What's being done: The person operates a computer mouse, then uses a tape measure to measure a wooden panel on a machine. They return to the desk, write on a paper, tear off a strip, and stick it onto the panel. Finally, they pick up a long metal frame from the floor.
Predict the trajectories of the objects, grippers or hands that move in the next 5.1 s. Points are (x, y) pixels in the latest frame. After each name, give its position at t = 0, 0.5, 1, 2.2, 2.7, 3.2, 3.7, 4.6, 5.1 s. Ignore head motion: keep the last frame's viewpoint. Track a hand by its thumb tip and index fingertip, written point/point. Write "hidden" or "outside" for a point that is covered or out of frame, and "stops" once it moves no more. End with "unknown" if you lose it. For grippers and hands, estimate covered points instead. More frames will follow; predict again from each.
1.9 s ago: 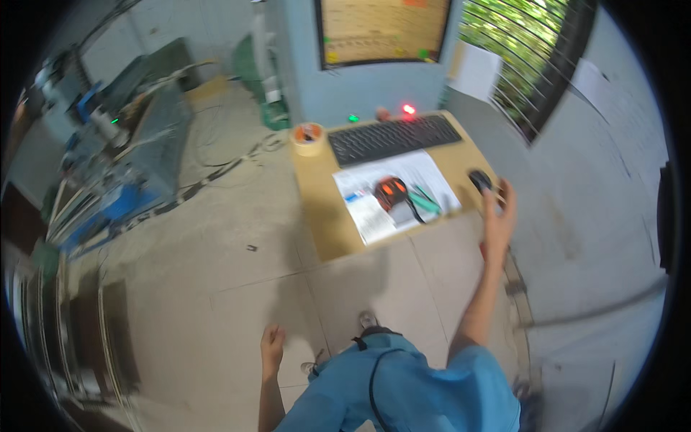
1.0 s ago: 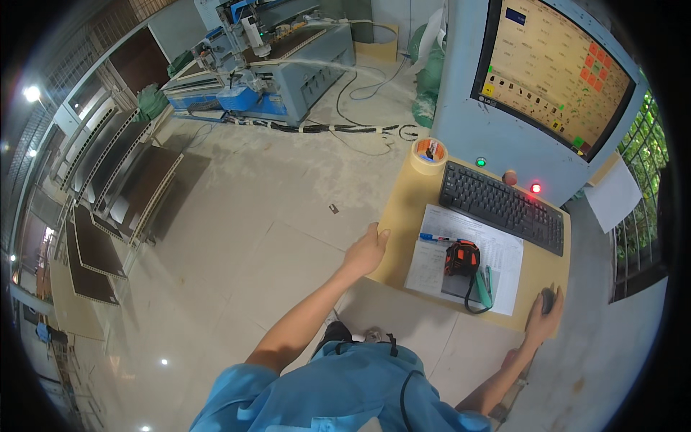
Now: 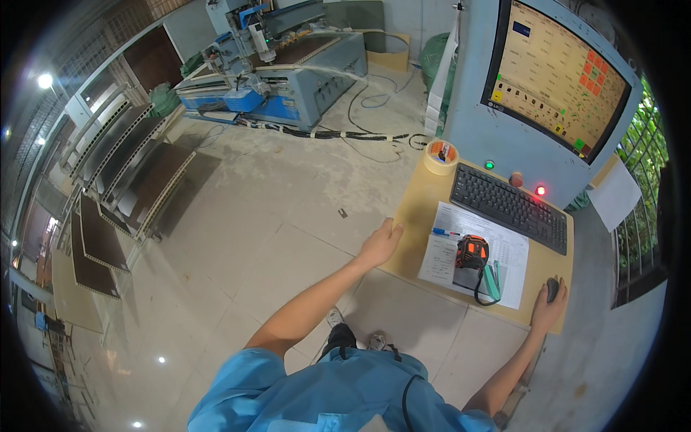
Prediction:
left hand: (400, 225)/(395, 228) (396, 222)/(390, 217) outside outside outside/(378, 428) (332, 419)/(346, 423) (285, 352)/(334, 375) (402, 228)/(392, 221) (407, 226)/(393, 224)

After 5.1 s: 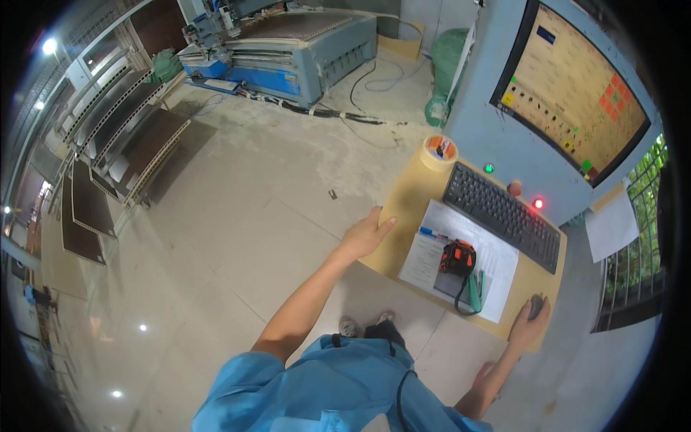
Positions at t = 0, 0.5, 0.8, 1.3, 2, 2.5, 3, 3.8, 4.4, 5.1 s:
left hand: (394, 220)/(381, 215) (395, 219)/(384, 217) (395, 219)/(384, 216) (396, 218)/(384, 219) (393, 216)/(383, 222) (393, 216)/(384, 221) (386, 213)/(380, 216) stops
right hand: (530, 304)/(546, 298) (532, 303)/(548, 296) (532, 302)/(548, 295) (533, 301)/(549, 294) (531, 301)/(547, 293) (531, 301)/(546, 292) (527, 305)/(542, 295) (519, 304)/(531, 291) stops

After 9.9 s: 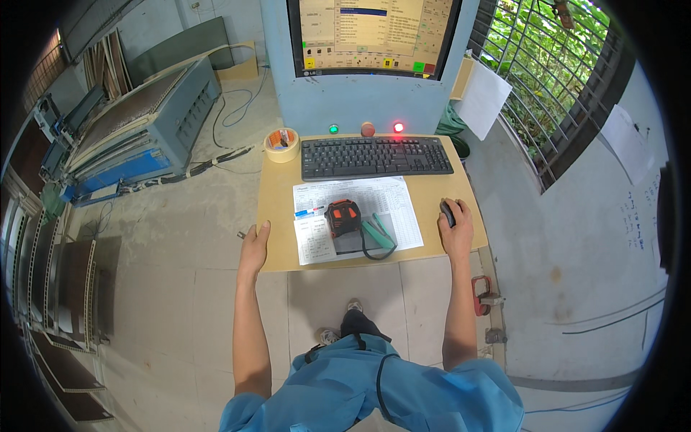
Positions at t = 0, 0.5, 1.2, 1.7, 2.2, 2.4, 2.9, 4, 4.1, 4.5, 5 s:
right hand: (443, 217)/(448, 201) (444, 218)/(448, 203) (452, 214)/(456, 196) (459, 204)/(466, 196) (463, 204)/(466, 197) (464, 204)/(466, 198) stops

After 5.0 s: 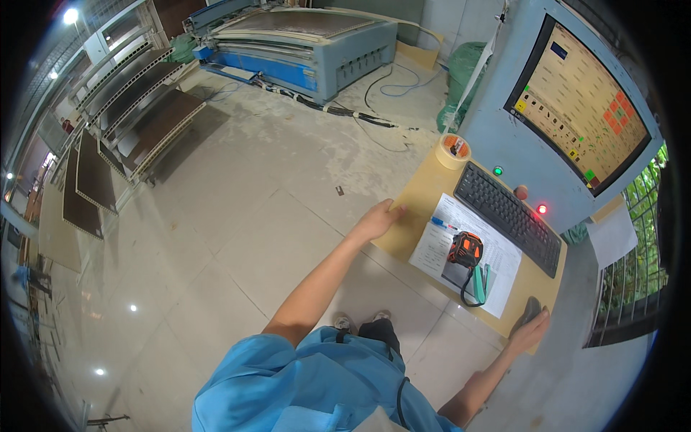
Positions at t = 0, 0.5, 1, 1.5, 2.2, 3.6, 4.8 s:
left hand: (405, 207)/(400, 212) (404, 206)/(400, 213) (404, 206)/(400, 212) (403, 206)/(398, 211) (397, 203)/(389, 205) outside outside

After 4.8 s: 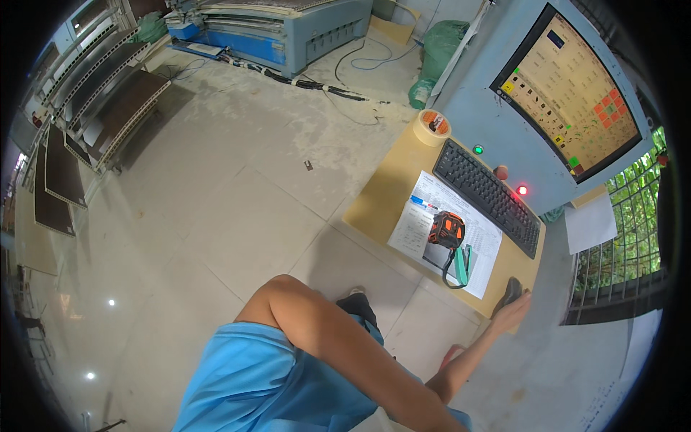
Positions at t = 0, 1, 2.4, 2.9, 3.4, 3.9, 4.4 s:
left hand: outside (380, 167)/(377, 162) (383, 188)/(368, 187) (382, 188)/(366, 193) stops
right hand: (528, 295)/(527, 291) (517, 285)/(525, 286) (508, 286)/(524, 280) stops

